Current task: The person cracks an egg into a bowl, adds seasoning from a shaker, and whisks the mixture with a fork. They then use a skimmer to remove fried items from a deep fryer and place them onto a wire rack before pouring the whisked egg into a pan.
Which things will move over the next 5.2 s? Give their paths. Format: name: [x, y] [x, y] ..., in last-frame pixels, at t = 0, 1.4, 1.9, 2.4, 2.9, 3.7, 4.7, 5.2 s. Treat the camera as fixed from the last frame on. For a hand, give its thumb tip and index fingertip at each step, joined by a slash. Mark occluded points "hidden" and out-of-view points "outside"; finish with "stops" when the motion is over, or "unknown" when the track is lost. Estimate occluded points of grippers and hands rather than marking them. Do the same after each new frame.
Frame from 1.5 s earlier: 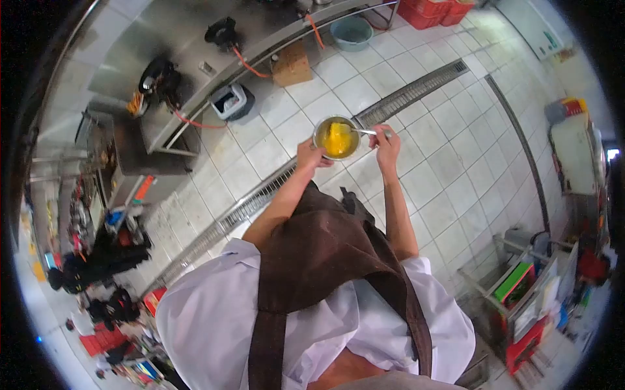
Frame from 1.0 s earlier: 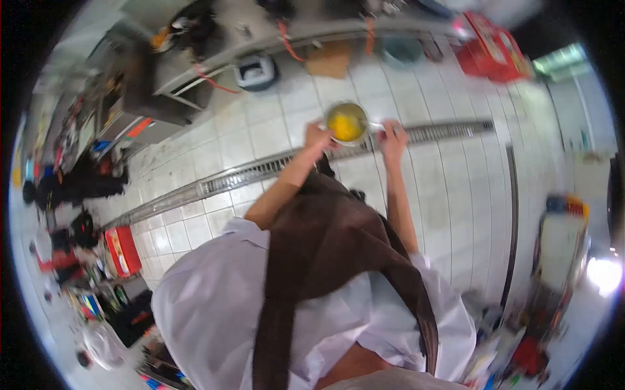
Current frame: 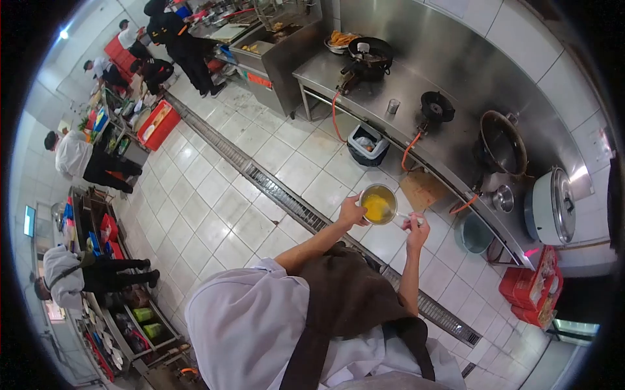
small steel bowl of beaten egg: [377, 204] [376, 202] [384, 203] [390, 204] [387, 203] [379, 196] [361, 171] [382, 162]
metal fork: [400, 215] [400, 205] [409, 208] [417, 209] [412, 210] [400, 203] [378, 179] [400, 171]
left hand: [364, 211]/[364, 193] [367, 208]/[364, 198] [374, 210]/[373, 200] [380, 212]/[381, 202] [377, 211]/[376, 199] [368, 203]/[362, 189] [350, 179]/[350, 169] [372, 169]/[371, 162]
right hand: [415, 214]/[410, 214] [411, 202]/[407, 203] [421, 203]/[417, 204] [426, 208]/[422, 208] [424, 205]/[418, 208] [414, 198]/[409, 200] [390, 176]/[386, 178] [446, 185]/[444, 184]

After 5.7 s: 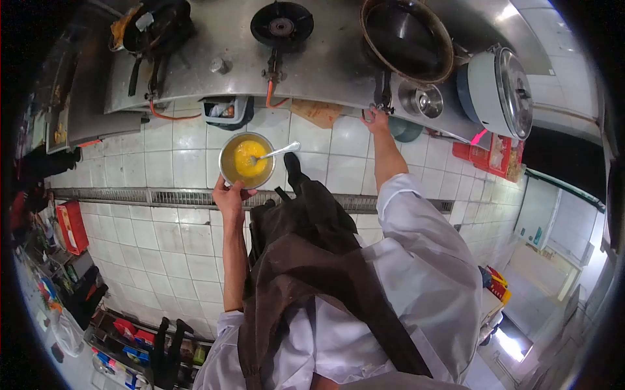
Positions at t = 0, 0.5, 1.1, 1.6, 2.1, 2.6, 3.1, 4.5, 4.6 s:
small steel bowl of beaten egg: [247, 161] [263, 129] [279, 114] [346, 61] [402, 26] [377, 25] [364, 43] [373, 67] [371, 67]
metal fork: [274, 153] [292, 123] [312, 114] [387, 61] [458, 37] [457, 53] [467, 54] [418, 72] [416, 73]
left hand: [240, 179]/[235, 166] [255, 149]/[249, 135] [267, 132]/[264, 119] [331, 71]/[329, 56] [393, 34]/[385, 25] [370, 35]/[366, 28] [358, 54]/[353, 48] [365, 80]/[359, 69] [364, 80]/[358, 69]
right hand: [373, 109]/[376, 105] [376, 105]/[375, 102] [342, 118]/[339, 103] [413, 67]/[408, 61] [479, 50]/[475, 44] [473, 63]/[470, 58] [483, 69]/[481, 64] [429, 73]/[421, 73] [428, 73]/[420, 74]

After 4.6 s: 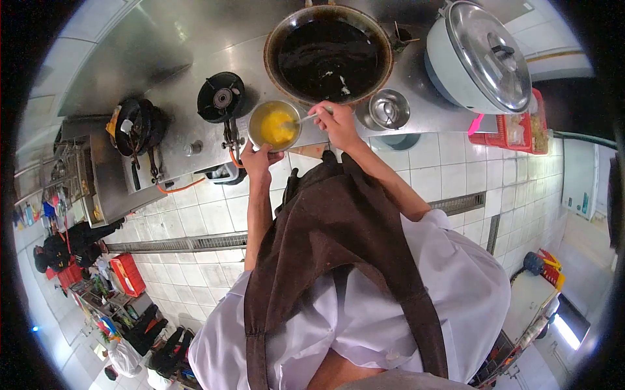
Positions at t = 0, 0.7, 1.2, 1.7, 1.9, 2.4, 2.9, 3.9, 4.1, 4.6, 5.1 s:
small steel bowl of beaten egg: [274, 126] [278, 123] [279, 121] [272, 125] [272, 126] [263, 136] [231, 169] [203, 219] [202, 221] [199, 226] [200, 232]
metal fork: [305, 118] [308, 115] [309, 113] [303, 117] [302, 115] [290, 122] [251, 155] [207, 206] [204, 206] [202, 211] [217, 220]
left hand: [268, 145]/[264, 134] [273, 143]/[269, 133] [274, 140]/[269, 130] [269, 144]/[263, 135] [267, 147]/[262, 136] [259, 155]/[252, 146] [231, 188]/[222, 176] [207, 234]/[200, 225] [205, 235]/[197, 227] [205, 241]/[194, 234] [206, 245]/[194, 238]
right hand: [318, 110]/[313, 114] [318, 108]/[313, 114] [318, 104]/[314, 111] [310, 105]/[307, 113] [311, 105]/[306, 114] [297, 112]/[294, 119] [254, 142]/[255, 149] [205, 190]/[208, 197] [201, 192]/[204, 198] [197, 196]/[200, 202] [219, 215]/[220, 212]

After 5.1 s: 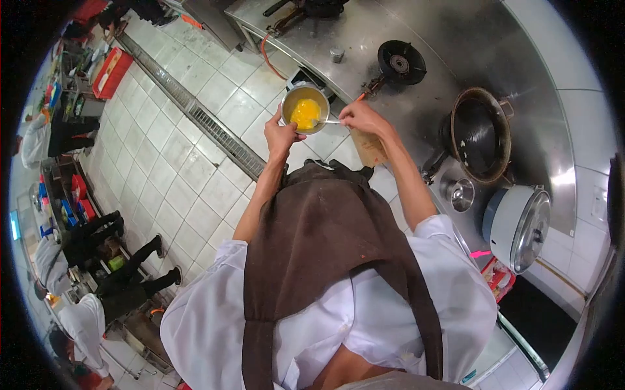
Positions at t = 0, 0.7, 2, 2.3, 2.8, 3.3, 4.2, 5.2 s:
small steel bowl of beaten egg: [305, 109] [303, 110] [305, 109] [305, 111] [302, 111] [285, 113] [196, 69] [126, 42]
metal fork: [330, 122] [327, 111] [328, 116] [330, 119] [327, 120] [306, 107] [205, 48] [128, 31]
left hand: [295, 124]/[285, 106] [295, 124]/[285, 106] [295, 124]/[290, 111] [297, 123]/[291, 109] [294, 127]/[288, 112] [277, 129]/[266, 112] [191, 80]/[190, 78] [121, 50]/[123, 49]
right hand: [342, 122]/[340, 120] [341, 110]/[342, 111] [343, 117]/[343, 119] [343, 112]/[343, 115] [340, 116]/[339, 120] [314, 104]/[316, 108] [207, 37]/[210, 45] [131, 26]/[133, 26]

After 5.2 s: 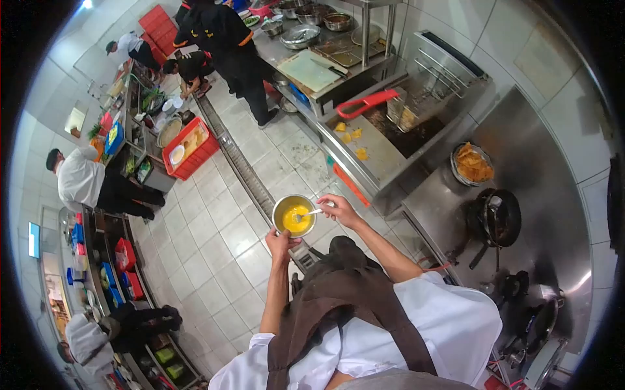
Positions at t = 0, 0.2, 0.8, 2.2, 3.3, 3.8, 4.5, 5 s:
small steel bowl of beaten egg: [294, 215] [286, 184] [266, 115] [267, 67] [275, 75] [277, 75] stops
metal fork: [311, 213] [303, 179] [278, 107] [280, 65] [289, 72] [292, 72] stops
wire mesh skimmer: [367, 36] [367, 36] [367, 36] [349, 61] [384, 117] [387, 108] [387, 104] [381, 103]
golden battered fried piece: hidden hidden hidden hidden [366, 96] [372, 83] [374, 81] [366, 77]
left hand: [288, 231]/[287, 224] [280, 196]/[279, 192] [252, 109]/[262, 112] [258, 59]/[266, 64] [265, 65]/[275, 71] [268, 65]/[278, 71] stops
right hand: [321, 208]/[319, 204] [299, 183]/[300, 169] [276, 95]/[277, 95] [305, 100]/[305, 100] [375, 136]/[373, 136] [363, 131]/[363, 131] [352, 127]/[354, 126] [342, 129]/[343, 127]

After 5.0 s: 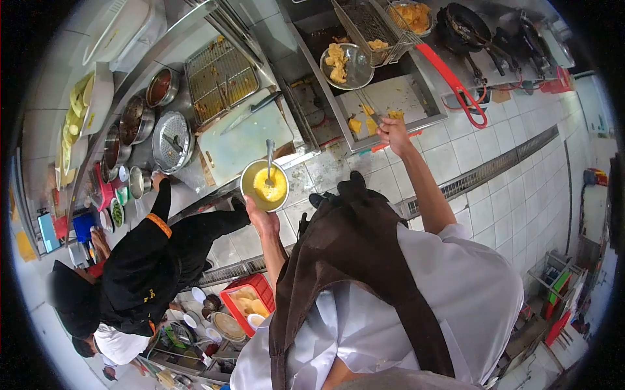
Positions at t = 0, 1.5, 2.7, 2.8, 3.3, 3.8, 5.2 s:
small steel bowl of beaten egg: [265, 184] [269, 177] [246, 205] [244, 209] [238, 224] [239, 220] [298, 182]
metal fork: [270, 162] [275, 154] [244, 184] [241, 188] [233, 203] [235, 200] [304, 156]
wire mesh skimmer: [349, 66] [356, 75] [213, 87] [204, 83] [202, 54] [199, 55] outside
golden battered fried piece: [336, 63] [343, 72] [211, 84] [204, 82] [207, 59] [211, 65] [211, 65]
left hand: [243, 196]/[254, 183] [247, 186]/[257, 175] [230, 220]/[236, 207] [229, 224]/[235, 211] [226, 241]/[232, 228] [227, 237]/[234, 224] [274, 194]/[285, 179]
right hand: [381, 126]/[378, 123] [383, 138]/[383, 138] [271, 108]/[269, 109] [256, 100]/[254, 99] [248, 77]/[250, 74] [258, 80]/[254, 67] [383, 58]/[394, 47]

